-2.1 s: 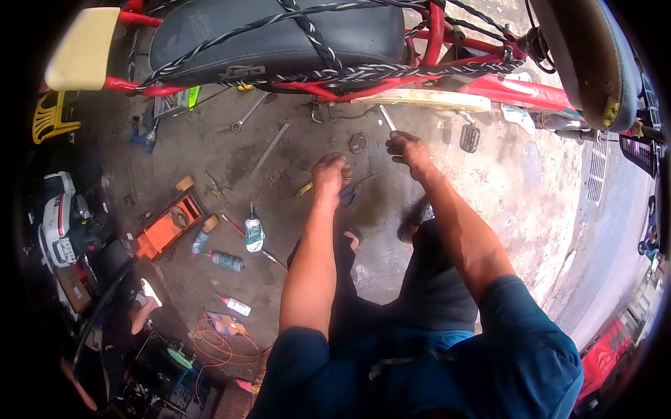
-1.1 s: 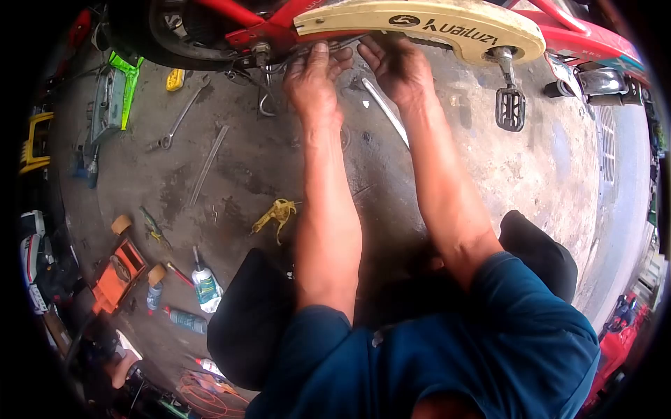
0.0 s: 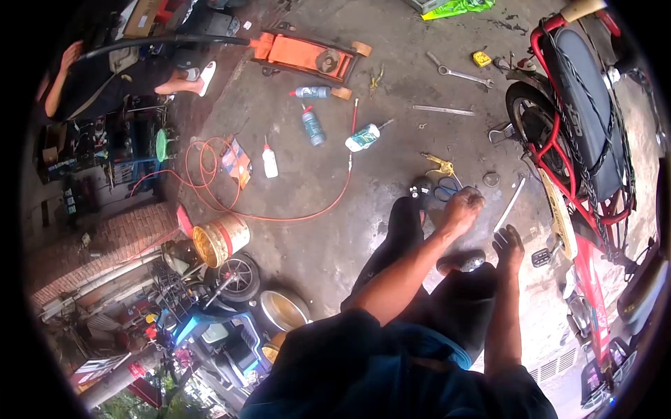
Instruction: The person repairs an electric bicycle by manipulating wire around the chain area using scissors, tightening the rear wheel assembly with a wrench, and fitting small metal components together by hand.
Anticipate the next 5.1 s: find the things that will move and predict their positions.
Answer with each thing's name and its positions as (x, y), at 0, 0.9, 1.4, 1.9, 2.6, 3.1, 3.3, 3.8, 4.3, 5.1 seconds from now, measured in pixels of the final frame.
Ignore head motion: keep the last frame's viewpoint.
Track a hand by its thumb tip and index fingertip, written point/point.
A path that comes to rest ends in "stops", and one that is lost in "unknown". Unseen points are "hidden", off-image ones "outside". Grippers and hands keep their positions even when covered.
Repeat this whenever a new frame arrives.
left hand: (481, 200)/(480, 201) (253, 317)/(256, 318) (193, 278)/(195, 278) (216, 291)/(218, 292) (136, 244)/(138, 244) (113, 247)/(115, 247) (97, 248)/(98, 248) (86, 249)/(86, 253) (89, 251)/(90, 253) (85, 256)/(85, 256)
right hand: (512, 231)/(508, 225) (335, 213)/(338, 216) (264, 160)/(267, 158) (158, 173)/(160, 171) (186, 137)/(184, 141) (130, 165)/(131, 165) (141, 155)/(141, 156) (139, 166)/(139, 168) (142, 177)/(143, 178) (146, 182)/(147, 183)

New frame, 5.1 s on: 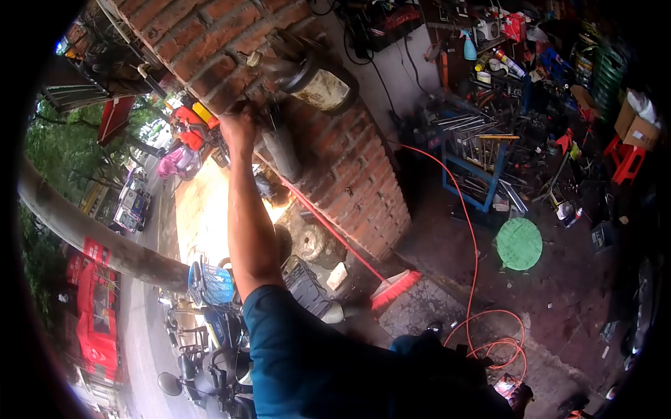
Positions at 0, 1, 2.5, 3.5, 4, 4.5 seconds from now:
left hand: (250, 105)/(252, 103) (575, 348)/(575, 348) unknown
right hand: (519, 386)/(517, 389) (544, 375)/(545, 366) unknown

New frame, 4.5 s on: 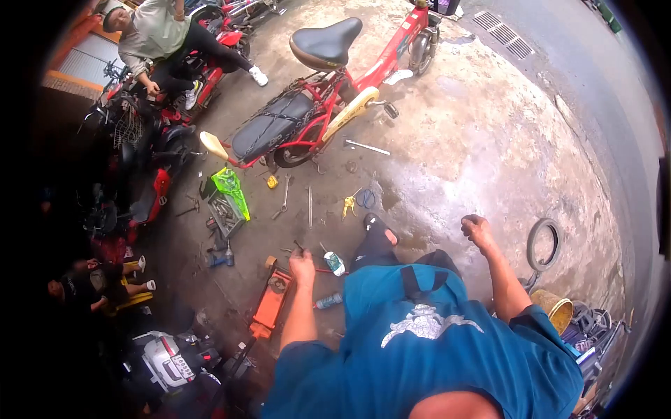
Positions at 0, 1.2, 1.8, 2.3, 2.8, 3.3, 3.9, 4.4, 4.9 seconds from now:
black zip tie: (299, 247) (324, 185) (328, 194) (324, 175) (330, 155) (331, 152) (334, 155) (335, 153) (329, 146)
black zip tie: (299, 247) (336, 177) (344, 173) stops
left hand: (306, 249)/(306, 249) (331, 184)/(330, 184) (335, 192)/(334, 192) (324, 173)/(323, 173) (329, 155)/(329, 151) (333, 159)/(334, 154) (336, 163)/(337, 158) (338, 163)/(338, 158) (331, 153)/(331, 148)
right hand: (464, 216)/(463, 217) (332, 141)/(330, 142) (333, 143)/(328, 142) (333, 174)/(331, 174) (331, 140)/(324, 138) (332, 139)/(327, 139) (329, 145)/(328, 150) (329, 145)/(328, 148) (333, 135)/(326, 138)

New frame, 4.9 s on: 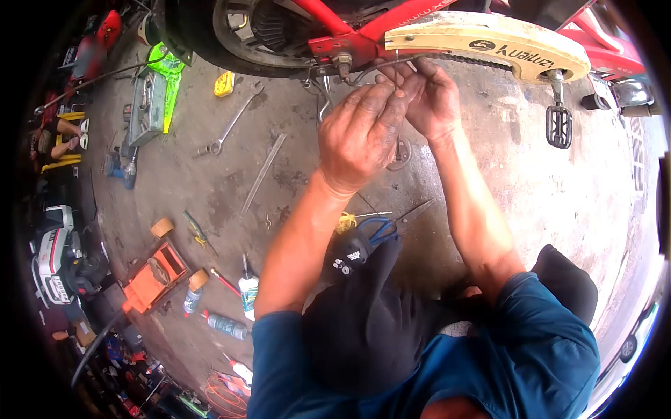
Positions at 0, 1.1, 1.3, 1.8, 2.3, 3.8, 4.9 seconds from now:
black zip tie: (396, 79) (392, 73) (398, 69) (413, 67) (408, 69) (411, 70) (397, 68)
left hand: (388, 108)/(403, 93) (387, 92)/(398, 70) (387, 86)/(402, 64) (396, 67)/(404, 49) (397, 62)/(399, 51) (415, 91)/(418, 86) (394, 101)/(398, 101)
right hand: (425, 58)/(401, 50) (395, 66)/(388, 55) (402, 70)/(397, 73) (421, 81)/(417, 79) (412, 86)/(412, 74) (426, 90)/(412, 88) (398, 58)/(390, 70)

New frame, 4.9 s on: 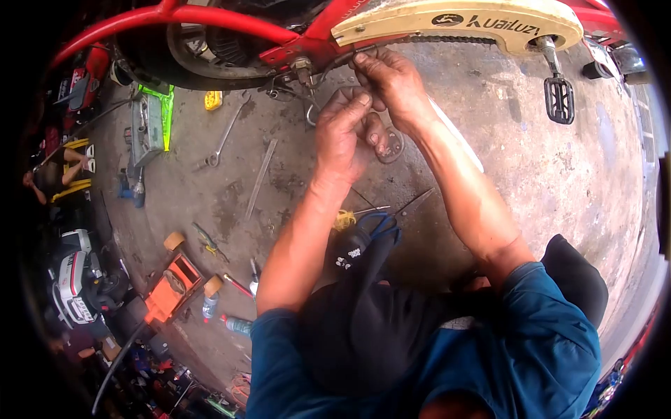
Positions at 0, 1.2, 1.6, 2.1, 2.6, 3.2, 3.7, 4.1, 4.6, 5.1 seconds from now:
black zip tie: (356, 63) (377, 80) stops
black zip tie: (363, 198) (343, 176) (424, 103) (418, 90) (408, 113) (401, 112) (431, 101) (436, 106) (438, 81) (438, 64)
left hand: (359, 98)/(364, 96) (335, 175)/(335, 168) (392, 158)/(427, 125) (421, 126)/(425, 96) (413, 126)/(407, 106) (412, 110)/(409, 93) (440, 131)/(441, 117) (437, 128)/(441, 112) (442, 88)/(439, 67) (444, 70)/(438, 52)
right hand: (357, 51)/(352, 65) (432, 84)/(416, 84) (476, 23)/(457, 9) (446, 47)/(419, 44) (438, 66)/(422, 68) (444, 65)/(428, 63) (415, 57)/(406, 66) (423, 47)/(412, 58) (460, 45)/(445, 27) (452, 34)/(436, 6)

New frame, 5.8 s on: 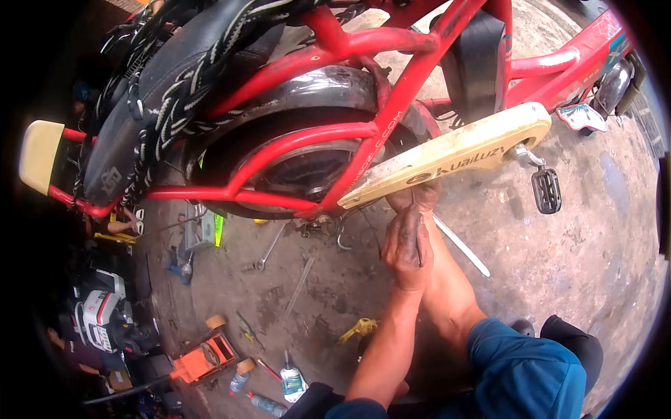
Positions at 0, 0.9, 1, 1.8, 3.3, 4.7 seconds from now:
black zip tie: (415, 220) (417, 210) (413, 209) (414, 207) (415, 206) (430, 203)
left hand: (420, 220)/(415, 206) (414, 216)/(414, 202) (414, 217)/(413, 204) (422, 212)/(418, 200) (419, 216)/(421, 202) (417, 196)/(429, 184)
right hand: (429, 175)/(418, 149) (435, 177)/(429, 162) (435, 171)/(427, 161) (427, 177)/(416, 154) (432, 171)/(416, 160) (436, 208)/(436, 202)

